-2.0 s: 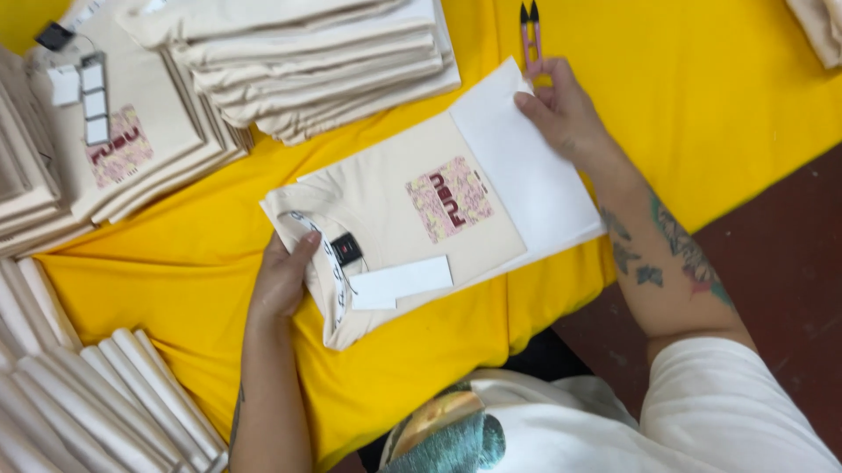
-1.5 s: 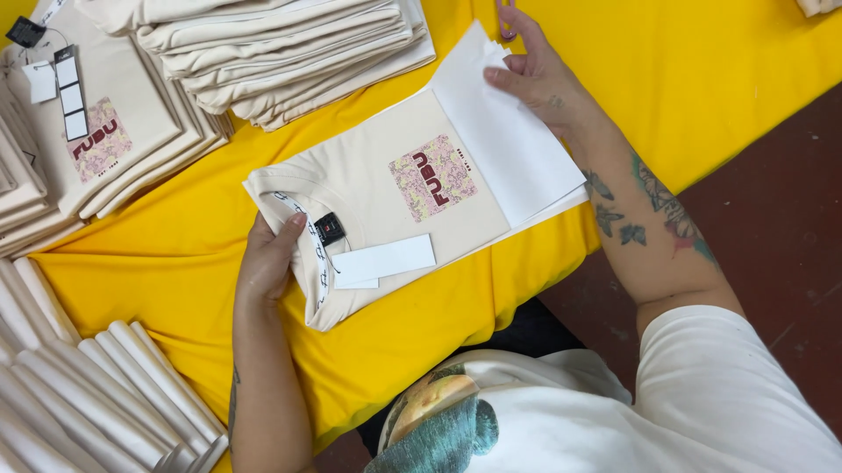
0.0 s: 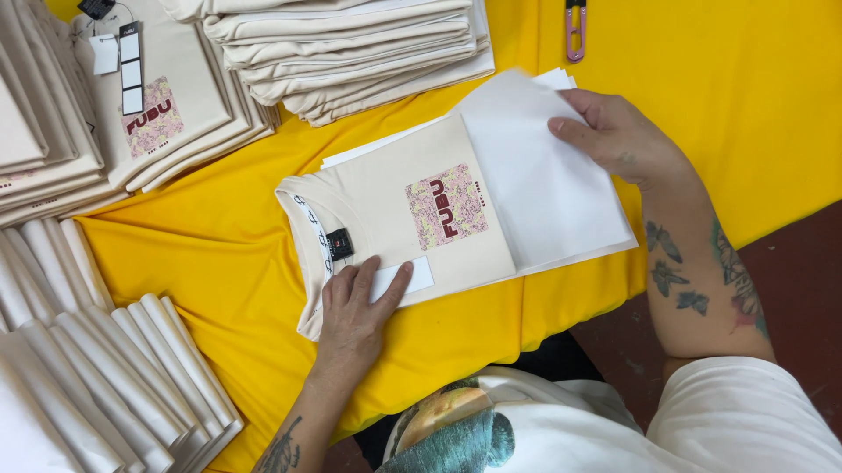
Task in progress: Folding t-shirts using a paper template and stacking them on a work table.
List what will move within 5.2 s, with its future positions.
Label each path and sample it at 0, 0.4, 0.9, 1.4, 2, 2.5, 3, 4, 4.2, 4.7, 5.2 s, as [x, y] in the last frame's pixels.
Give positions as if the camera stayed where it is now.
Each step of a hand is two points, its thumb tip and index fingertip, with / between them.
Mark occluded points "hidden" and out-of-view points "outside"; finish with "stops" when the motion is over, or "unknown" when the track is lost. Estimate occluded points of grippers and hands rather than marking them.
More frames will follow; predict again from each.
folded cream FUBU t-shirt: [399, 223] [380, 235] [386, 232] [343, 189] outside outside outside stops
white paper sheet: [546, 171] [453, 208] [445, 202] [405, 161] outside outside outside stops
small stack of folded cream t-shirts: [29, 92] [29, 92] [29, 92] [29, 92] [29, 92] outside outside outside [24, 106] [84, 129] [84, 129]
folded cream FUBU t-shirt: [16, 85] [16, 85] [16, 85] [16, 85] [16, 85] [13, 139] outside outside [75, 79] [78, 75] [66, 79]
left hand: [386, 301]/[408, 271] [407, 302]/[400, 262] [341, 276]/[295, 235] [214, 292]/[228, 260] [42, 135]/outside outside outside outside [109, 149]/[99, 177] [77, 165]/[61, 179] [80, 150]/[90, 151]
right hand: [556, 124]/[542, 101] [486, 179]/[473, 132] [496, 173]/[490, 153] [422, 205]/[410, 167] outside unknown

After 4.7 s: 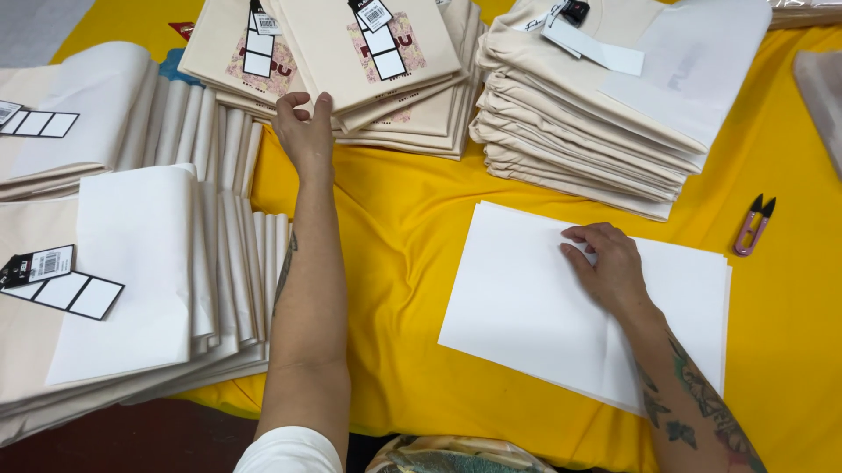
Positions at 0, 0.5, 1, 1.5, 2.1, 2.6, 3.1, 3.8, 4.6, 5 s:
folded cream FUBU t-shirt: [371, 46] [364, 45] [382, 175] [384, 178] [528, 286] [528, 288] [530, 290] [505, 282] [514, 291] [530, 296]
white paper sheet: [585, 309] [585, 309] [585, 309] [585, 309] [585, 309] [585, 309] [671, 322] [655, 322] [587, 298] [590, 306]
left hand: [322, 99]/[304, 101] [339, 92]/[339, 96] [446, 316]/[455, 308] [340, 174]/[298, 155] [455, 266]/[444, 254] [439, 248]/[443, 248] [447, 249]/[427, 218] [435, 246]/[433, 238] [455, 259]/[453, 255] [480, 279]/[489, 247]
right hand: [567, 245]/[569, 233] [562, 249]/[561, 234] [463, 243]/[452, 244] [418, 198]/[440, 176] [585, 315]/[608, 279] [579, 311]/[620, 275] [678, 341]/[721, 330] [699, 337]/[701, 340] [660, 304]/[662, 280] [606, 308]/[616, 287]

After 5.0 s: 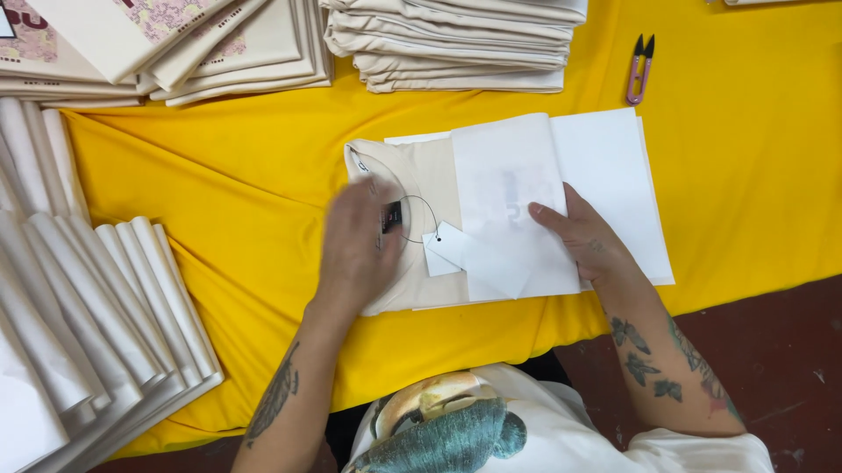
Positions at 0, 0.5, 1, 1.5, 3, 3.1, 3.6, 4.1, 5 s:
folded cream FUBU t-shirt: [450, 221] [452, 220] [450, 224] [442, 225] outside outside outside stops
white paper sheet: [513, 208] [515, 208] [517, 207] [510, 209] outside outside stops
folded cream FUBU t-shirt: [132, 26] [132, 26] [132, 26] [132, 26] [132, 26] [132, 26] [132, 26] outside [381, 228]
left hand: [393, 220]/[390, 182] [435, 242]/[451, 235] [427, 189]/[418, 149] [356, 214]/[344, 191] [324, 217]/[332, 201] [325, 217]/[335, 202] [329, 213]/[339, 198] [322, 211]/[330, 193] [288, 217]/[313, 206]
right hand: [527, 206]/[532, 180] [528, 206]/[534, 181] [535, 207]/[533, 182] [518, 228]/[503, 199] outside [372, 12]/outside [258, 11]/outside outside/[189, 14] [452, 241]/[453, 194]

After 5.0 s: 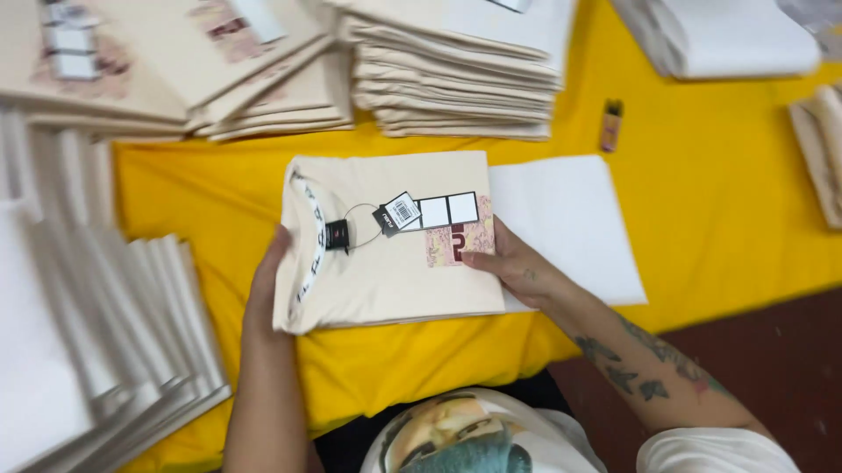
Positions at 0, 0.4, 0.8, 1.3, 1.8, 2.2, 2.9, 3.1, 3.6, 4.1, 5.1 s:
folded cream FUBU t-shirt: [392, 240] [460, 236] [453, 231] [459, 232] [473, 236] [454, 242] [454, 237] [449, 236] [439, 236] [443, 238] outside
white paper sheet: [566, 226] [585, 226] [579, 225] [591, 220] [568, 208] [519, 226] [509, 232] [508, 230] [502, 233] [501, 240] outside
left hand: [307, 234]/[327, 229] [396, 235]/[382, 210] [389, 235]/[381, 213] [395, 236]/[385, 216] [410, 251]/[394, 220] [447, 227]/[452, 205] [384, 240]/[353, 208] [379, 250]/[344, 227] [362, 246]/[352, 228] [361, 242]/[351, 220] [361, 225]/[365, 209]
right hand: [456, 249]/[454, 215] [600, 216]/[603, 195] [596, 208]/[599, 212] [607, 195]/[609, 195] [643, 164]/[613, 131] [520, 239]/[510, 213] [577, 219]/[559, 207] [558, 208]/[529, 212] [510, 211]/[511, 207] [498, 250]/[487, 229] outside

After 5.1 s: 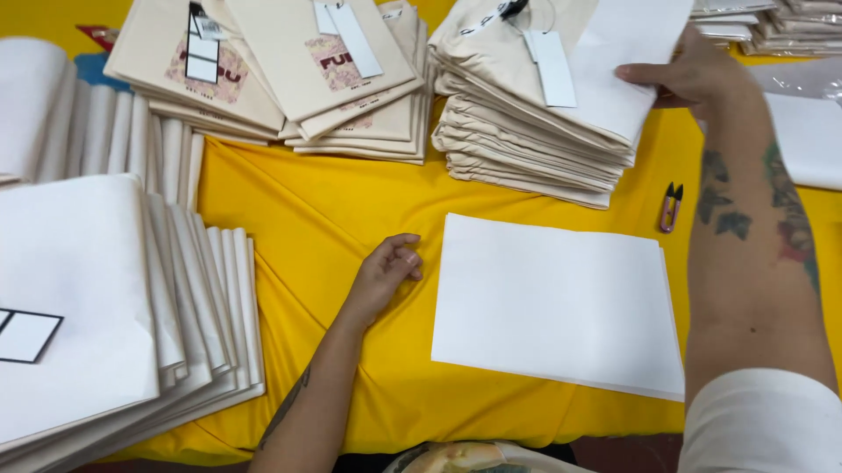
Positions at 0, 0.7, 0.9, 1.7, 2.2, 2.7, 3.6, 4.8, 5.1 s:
folded cream FUBU t-shirt: [553, 59] [514, 64] [514, 64] [514, 64] hidden hidden hidden hidden hidden
white paper sheet: [629, 59] [687, 200] stops
folded cream FUBU t-shirt: [322, 53] [318, 65] [325, 62] [424, 281] [500, 285] [491, 287] [516, 283] [504, 277] [506, 275]
white paper sheet: [555, 302] [555, 302] [555, 302] [555, 302] [613, 309] [607, 307] [611, 307] [627, 301] [630, 295]
left hand: [411, 256]/[417, 242] [411, 260]/[421, 251] [413, 260]/[422, 252] [305, 223]/[364, 219] [432, 277]/[422, 250] [426, 281]/[421, 254] [501, 310]/[505, 287] [560, 361]/[564, 341] [553, 338]/[556, 310]
right hand: [620, 78]/[644, 43] [344, 96]/[344, 96] [321, 65]/[327, 67] [498, 311]/[492, 284] [640, 296]/[653, 281] [644, 288]/[648, 294] [648, 286]/[644, 290] [671, 251]/[665, 246] [682, 228]/[674, 215]

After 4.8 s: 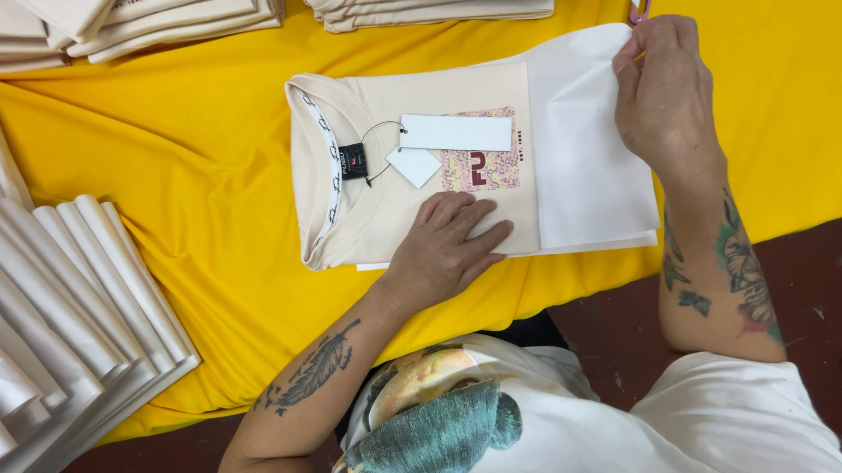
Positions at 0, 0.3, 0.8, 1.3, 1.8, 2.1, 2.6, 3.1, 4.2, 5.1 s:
small stack of folded cream t-shirts: [66, 16] [66, 16] [66, 16] [66, 16] [66, 16] [66, 16] [66, 16] [66, 16] [66, 16] outside
folded cream FUBU t-shirt: [414, 168] [414, 166] [416, 170] [415, 167] [410, 169] [396, 167] [389, 163] [400, 170] outside outside
white paper sheet: [589, 142] [586, 140] [495, 148] [491, 151] [487, 154] [479, 153] [467, 148] [475, 164] outside outside
left hand: [504, 252]/[505, 227] [490, 228]/[484, 195] [427, 130]/[423, 113] [373, 165]/[363, 138] [307, 187]/[299, 172] [288, 184]/[282, 167] [284, 184]/[280, 167] [289, 183]/[283, 166] [272, 186]/[285, 171] [298, 181]/[304, 162]
right hand: [638, 60]/[629, 55] [643, 24]/[634, 2] [523, 150]/[523, 114] [557, 147]/[557, 112] [523, 73]/[511, 59] [488, 47]/[496, 43] [479, 50]/[484, 28] [478, 191]/[475, 153] outside outside

